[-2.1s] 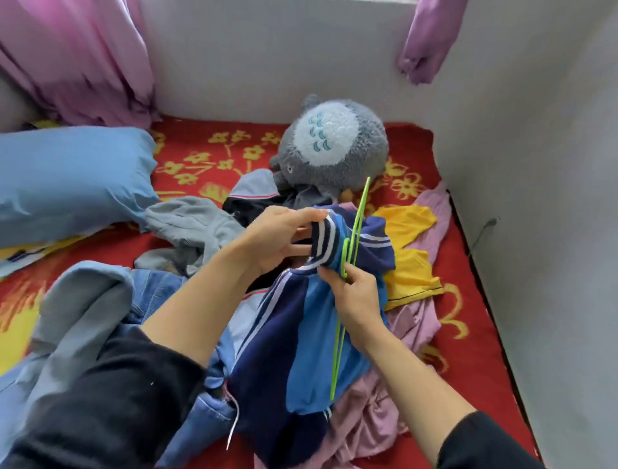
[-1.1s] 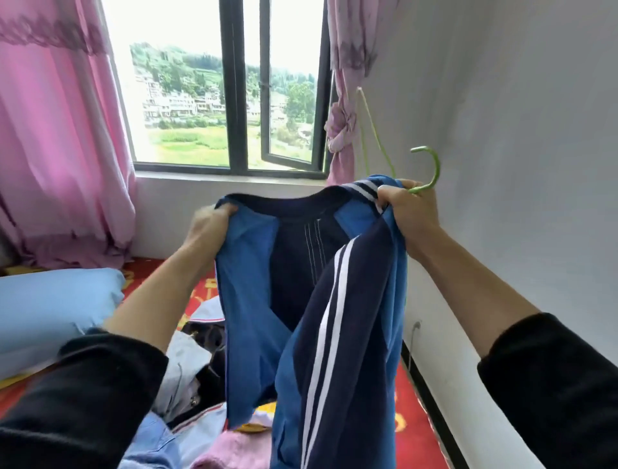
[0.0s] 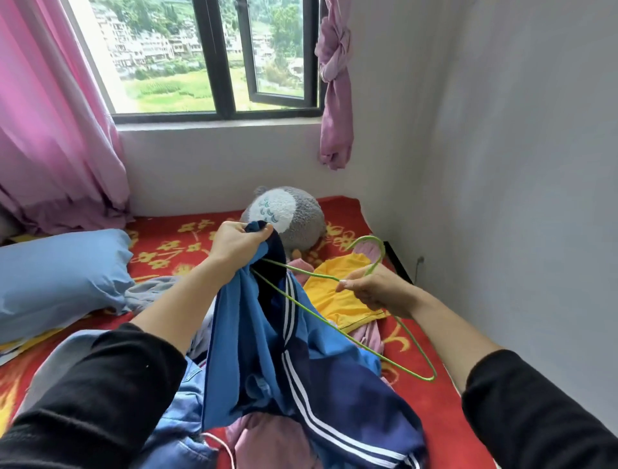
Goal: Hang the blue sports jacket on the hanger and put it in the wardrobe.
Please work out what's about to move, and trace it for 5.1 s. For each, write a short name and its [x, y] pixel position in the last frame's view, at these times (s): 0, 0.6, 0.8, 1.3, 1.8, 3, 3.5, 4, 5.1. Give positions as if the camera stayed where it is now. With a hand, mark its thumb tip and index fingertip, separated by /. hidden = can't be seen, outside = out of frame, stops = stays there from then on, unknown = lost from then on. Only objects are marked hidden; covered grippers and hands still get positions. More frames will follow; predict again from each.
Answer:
blue sports jacket: [295, 358] [299, 369] [298, 375] [294, 385] [304, 385] [301, 369] [292, 320] [170, 424] hidden
green wire hanger: [338, 295] [326, 301] [306, 308] [309, 331] [297, 321] [302, 279] [252, 169] [43, 114] hidden
left hand: [273, 225]/[262, 245] [265, 282]/[271, 253] [262, 290]/[254, 287] [272, 304]/[255, 301] [251, 299]/[232, 303] [267, 284]/[255, 297] [206, 198]/[188, 231] outside unknown
right hand: [342, 283]/[339, 292] [302, 283]/[309, 292] [301, 303]/[294, 298] [279, 329]/[285, 326] [357, 298]/[351, 293] [324, 291]/[331, 300] [291, 162]/[296, 130] [87, 48]/[166, 119] unknown

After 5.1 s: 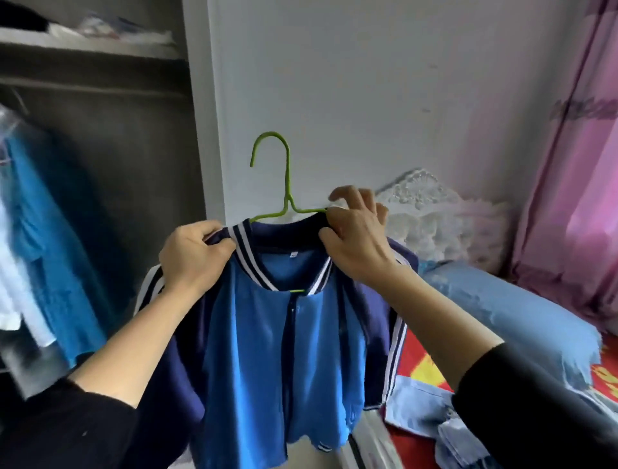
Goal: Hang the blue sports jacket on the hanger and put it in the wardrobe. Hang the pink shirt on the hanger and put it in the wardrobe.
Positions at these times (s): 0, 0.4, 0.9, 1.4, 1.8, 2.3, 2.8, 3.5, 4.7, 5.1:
blue sports jacket: [275, 343] [169, 281] [129, 215] [90, 194] [37, 143] [19, 126] [13, 133] [24, 109] stops
green wire hanger: [288, 213] [192, 195] [142, 183] [119, 161] [84, 123] [64, 102] [51, 113] [48, 111] [48, 111] hidden
pink wire hanger: hidden hidden [208, 133] [208, 133] [208, 133] [208, 133] [208, 133] [208, 133] [181, 139] [180, 177]
left hand: [224, 236]/[221, 247] [137, 223]/[124, 233] [92, 205]/[82, 209] [95, 176]/[97, 169] [52, 118]/[47, 97] [30, 97]/[27, 69] [25, 95]/[28, 70] [119, 92]/[120, 80] [142, 109]/[134, 82] [153, 137]/[151, 116]
right hand: [327, 228]/[337, 239] [209, 186]/[215, 176] [141, 185]/[163, 179] [108, 160]/[121, 160] [84, 126]/[88, 126] [65, 103]/[64, 101] [50, 115]/[53, 119] [151, 117]/[157, 116] [166, 129]/[164, 132] [159, 164]/[159, 167]

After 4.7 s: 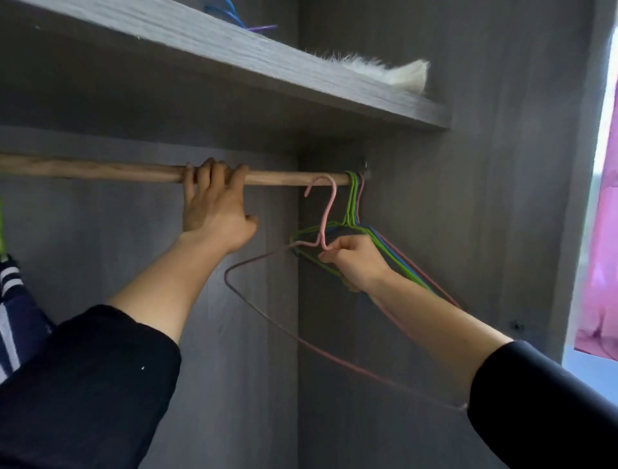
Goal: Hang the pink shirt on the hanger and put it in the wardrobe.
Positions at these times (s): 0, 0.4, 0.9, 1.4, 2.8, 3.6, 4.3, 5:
pink wire hanger: [323, 266] [403, 367] outside hidden hidden hidden hidden hidden
left hand: [254, 215]/[242, 162] [338, 283]/[326, 236] outside unknown
right hand: [321, 255]/[325, 263] [399, 358]/[403, 370] outside unknown

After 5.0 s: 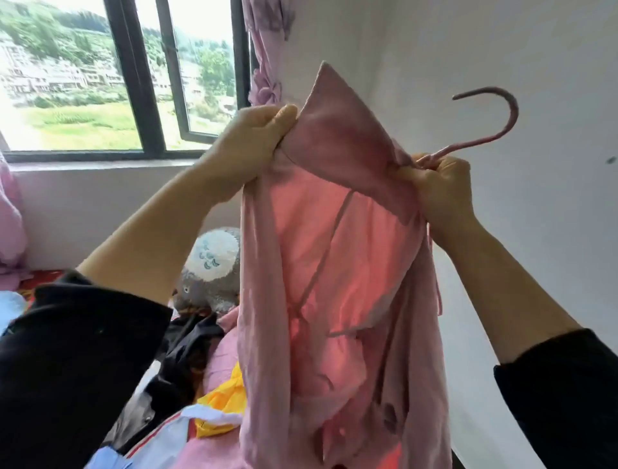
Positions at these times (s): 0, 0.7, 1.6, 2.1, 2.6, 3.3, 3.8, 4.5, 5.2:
pink wire hanger: [425, 164] [353, 302] [302, 341] [301, 342] [292, 361] [257, 350] [265, 327] [218, 130] [87, 84]
pink button-up shirt: [343, 290] [281, 412] [281, 427] [271, 427] [267, 438] [270, 432] [276, 429] [237, 298] [45, 333]
left hand: [300, 104]/[301, 138] [238, 270]/[225, 280] [246, 288]/[255, 298] [243, 333]/[257, 313] [253, 330]/[233, 347] [202, 335]/[182, 349] [216, 320]/[197, 350] [157, 147]/[154, 179] outside
right hand: [389, 173]/[395, 182] [361, 280]/[353, 295] [303, 321]/[314, 347] [286, 332]/[300, 356] [273, 400]/[278, 381] [320, 351]/[327, 341] [359, 323]/[361, 321] [266, 166]/[275, 141] [170, 116]/[162, 122]

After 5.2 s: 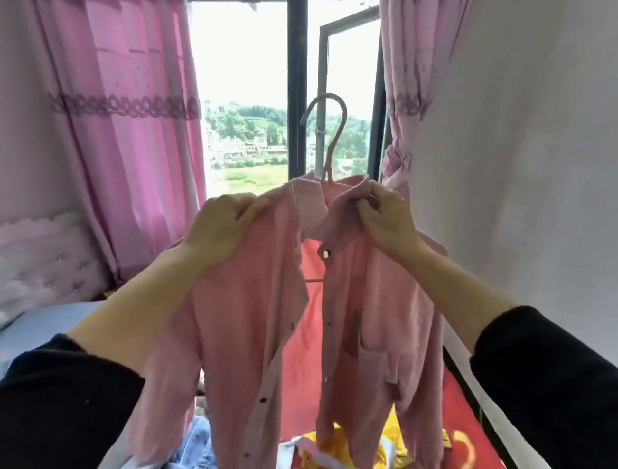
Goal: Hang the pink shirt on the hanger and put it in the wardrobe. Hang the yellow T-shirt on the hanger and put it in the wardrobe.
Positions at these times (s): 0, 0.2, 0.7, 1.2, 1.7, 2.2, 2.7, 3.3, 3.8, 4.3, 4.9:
pink wire hanger: [326, 184] [321, 168] [154, 214] hidden hidden hidden hidden hidden hidden hidden hidden
pink button-up shirt: [304, 324] [290, 328] outside hidden hidden hidden hidden hidden hidden hidden hidden
left hand: [269, 195]/[251, 223] [216, 182]/[221, 206] outside unknown
right hand: [362, 200]/[356, 203] [361, 189]/[343, 180] [237, 220]/[225, 229] unknown

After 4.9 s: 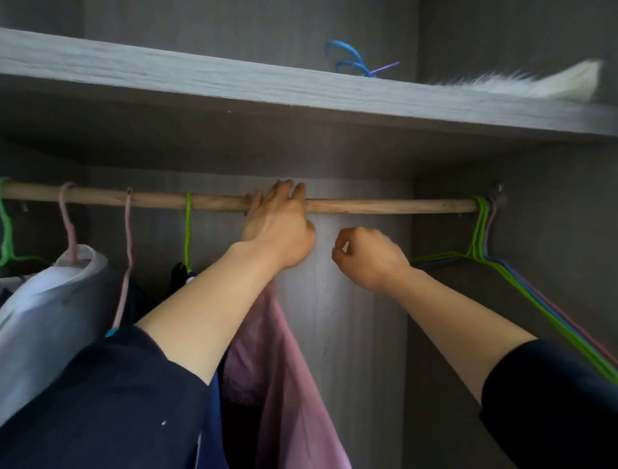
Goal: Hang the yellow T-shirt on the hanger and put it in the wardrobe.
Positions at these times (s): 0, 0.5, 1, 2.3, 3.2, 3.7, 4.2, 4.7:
green wire hanger: [478, 266] [477, 262] [468, 267] outside hidden hidden hidden hidden
left hand: [303, 214]/[299, 172] [370, 235]/[369, 191] [363, 239]/[365, 197] outside unknown
right hand: [332, 246]/[335, 247] [490, 263]/[483, 242] [468, 256]/[474, 247] outside unknown

